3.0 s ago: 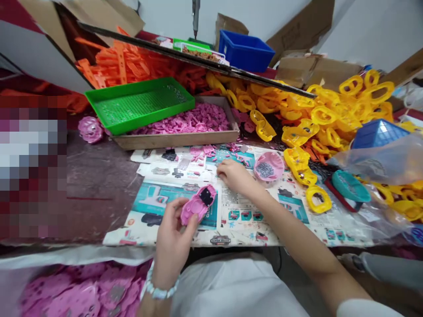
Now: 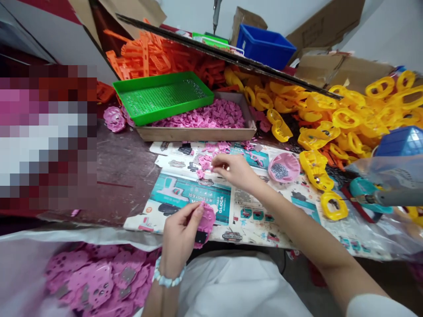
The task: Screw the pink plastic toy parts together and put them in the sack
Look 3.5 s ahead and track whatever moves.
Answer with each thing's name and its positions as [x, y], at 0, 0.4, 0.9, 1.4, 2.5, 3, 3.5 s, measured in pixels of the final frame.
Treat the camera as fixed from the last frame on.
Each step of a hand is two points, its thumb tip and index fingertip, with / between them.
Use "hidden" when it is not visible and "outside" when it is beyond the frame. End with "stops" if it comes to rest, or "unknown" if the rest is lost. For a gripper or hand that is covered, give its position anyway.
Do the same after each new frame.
pink toy shell with black insert: [204, 225] [213, 222] [215, 219] [222, 222] [227, 243] [248, 224] [251, 220]
gray electric screwdriver: [398, 191] [398, 191] [398, 191] [398, 191] hidden hidden outside
small pink plastic clip: hidden [229, 193] [235, 199] [222, 205] [224, 230] hidden hidden
left hand: [203, 207]/[205, 205] [212, 204]/[212, 201] [213, 203]/[212, 198] [217, 209]/[220, 200] [230, 252]/[235, 242] [225, 181]/[227, 177] [283, 168]/[280, 175]
right hand: [215, 167]/[210, 167] [241, 195]/[233, 195] [238, 201]/[235, 197] [230, 212]/[224, 207] [235, 245]/[232, 245] [256, 206]/[258, 211] outside/[413, 196]

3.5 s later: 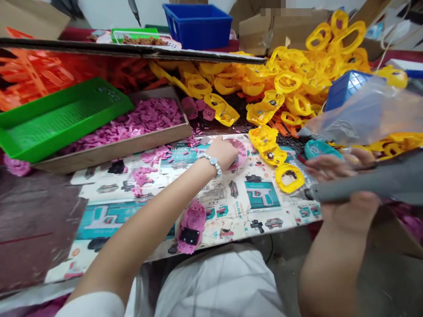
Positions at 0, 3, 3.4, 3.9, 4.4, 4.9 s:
gray electric screwdriver: [373, 183] [370, 206] [355, 197] [360, 228] [338, 210] [302, 264]
left hand: [229, 157]/[227, 165] [228, 159]/[228, 163] [228, 159]/[226, 161] [231, 157]/[229, 158] [228, 157]/[222, 163] [203, 238]/[205, 240]
right hand: [347, 180]/[329, 157] [289, 203]/[303, 195] [277, 200]/[290, 192] [285, 228]/[298, 214] [264, 211]/[277, 200] unknown

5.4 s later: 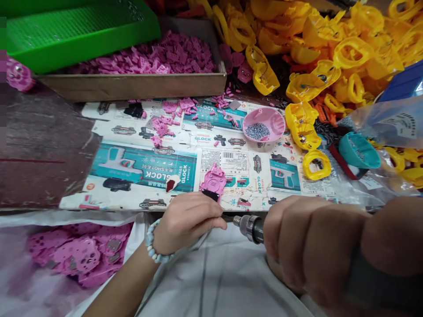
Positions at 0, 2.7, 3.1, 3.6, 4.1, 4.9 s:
pink toy shell with gray insert: [243, 70] hidden hidden [226, 51] [122, 197] [140, 188]

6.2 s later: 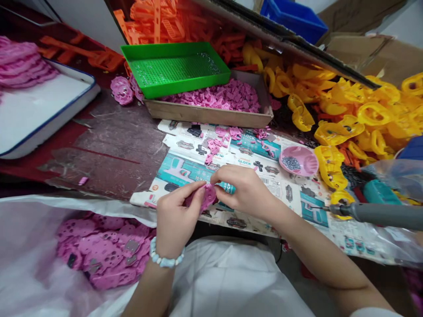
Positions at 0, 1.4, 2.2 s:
pink toy shell with gray insert: [206, 197] [230, 201] [228, 198]
small pink plastic clip: [208, 186] [233, 200] [222, 182]
left hand: [203, 188]/[206, 184] [225, 201]/[231, 198] [223, 185]/[221, 180]
right hand: [217, 186]/[214, 191] [239, 189]/[230, 187] [245, 184]/[242, 181]

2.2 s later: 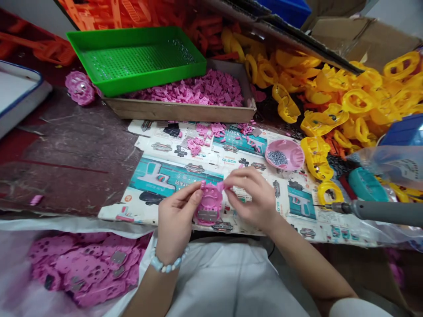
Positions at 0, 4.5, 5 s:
pink toy shell with gray insert: [209, 204] [246, 198] [279, 210]
gray electric screwdriver: [390, 212] hidden [403, 251]
small pink plastic clip: [221, 186] [252, 189] hidden
left hand: [202, 190]/[202, 183] [241, 215]/[238, 214] [266, 207]/[256, 205]

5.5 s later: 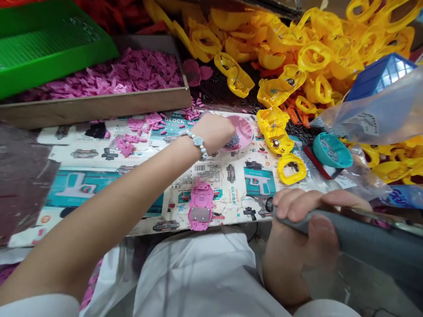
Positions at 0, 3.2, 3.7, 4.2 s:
pink toy shell with gray insert: [192, 71] [192, 71] [192, 71] [197, 83]
gray electric screwdriver: [357, 236] [368, 185] stops

